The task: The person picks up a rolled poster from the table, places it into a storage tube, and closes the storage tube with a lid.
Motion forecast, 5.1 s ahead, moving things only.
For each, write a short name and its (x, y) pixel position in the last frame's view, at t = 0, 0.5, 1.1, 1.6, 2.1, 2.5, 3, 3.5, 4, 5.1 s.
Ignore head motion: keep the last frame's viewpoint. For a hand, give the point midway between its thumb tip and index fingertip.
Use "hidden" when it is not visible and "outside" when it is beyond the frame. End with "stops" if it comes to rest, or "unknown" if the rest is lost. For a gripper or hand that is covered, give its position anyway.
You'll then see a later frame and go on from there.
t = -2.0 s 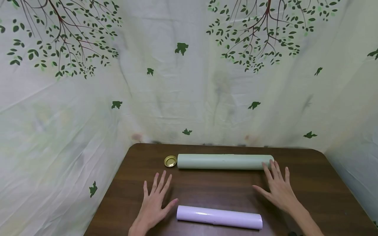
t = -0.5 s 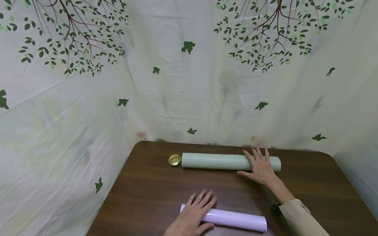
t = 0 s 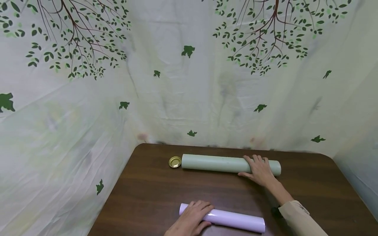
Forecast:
rolled lavender-white poster: (222, 218) (210, 210) (188, 200) (174, 193) (166, 182) (170, 180) (177, 180) (190, 181) (189, 183) (186, 181)
pale green storage tube: (230, 165) (234, 165) (252, 169) (269, 176) (274, 182) (268, 182) (266, 183) (260, 183) (256, 184) (255, 185)
left hand: (207, 214) (197, 209) (175, 201) (163, 195) (155, 185) (159, 182) (167, 180) (180, 181) (187, 182) (172, 170)
right hand: (236, 165) (238, 166) (257, 172) (273, 180) (278, 186) (272, 185) (270, 184) (264, 184) (260, 184) (260, 186)

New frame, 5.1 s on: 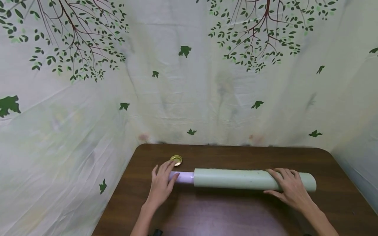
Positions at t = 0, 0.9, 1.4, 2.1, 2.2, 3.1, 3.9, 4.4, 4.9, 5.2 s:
left hand: (172, 168) (162, 172) (164, 173) (177, 178) (178, 179) (184, 183) (166, 170) (169, 162) (173, 159) (176, 159)

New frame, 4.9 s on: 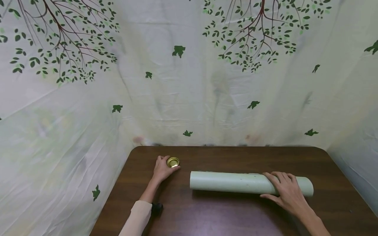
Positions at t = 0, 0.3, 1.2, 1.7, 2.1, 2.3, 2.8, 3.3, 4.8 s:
pale green storage tube: (251, 183) (252, 182) (247, 178) (247, 178) (245, 176) (244, 175) (244, 179) (243, 181) (247, 183)
round gold lid: (173, 163) (174, 162) (182, 169) (186, 171) (184, 172) (183, 170) (182, 171) (182, 176) hidden
left hand: (169, 162) (172, 161) (178, 168) (181, 170) (180, 170) (179, 169) (178, 168) (178, 173) (183, 175)
right hand: (256, 183) (256, 183) (252, 179) (252, 179) (250, 177) (250, 176) (250, 180) (250, 182) (251, 183)

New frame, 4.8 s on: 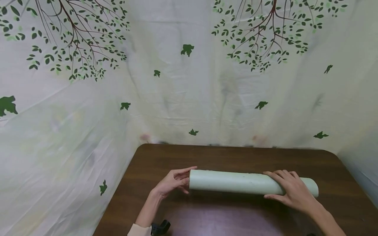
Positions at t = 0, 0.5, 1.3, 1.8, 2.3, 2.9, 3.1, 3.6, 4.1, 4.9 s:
left hand: (188, 173) (189, 170) (184, 169) (185, 167) (186, 168) (184, 168) (183, 167) (184, 169) (184, 172) (187, 171)

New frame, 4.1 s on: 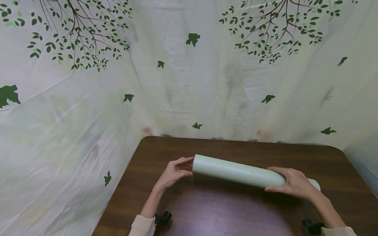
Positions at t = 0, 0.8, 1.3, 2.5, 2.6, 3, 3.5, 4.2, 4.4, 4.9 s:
pale green storage tube: (256, 177) (257, 179) (254, 175) (244, 168) (244, 169) (245, 169) (244, 170) (245, 171) (245, 171) (241, 170)
right hand: (260, 178) (262, 180) (257, 175) (251, 169) (251, 168) (256, 168) (273, 168) (288, 171) (288, 174) (281, 172)

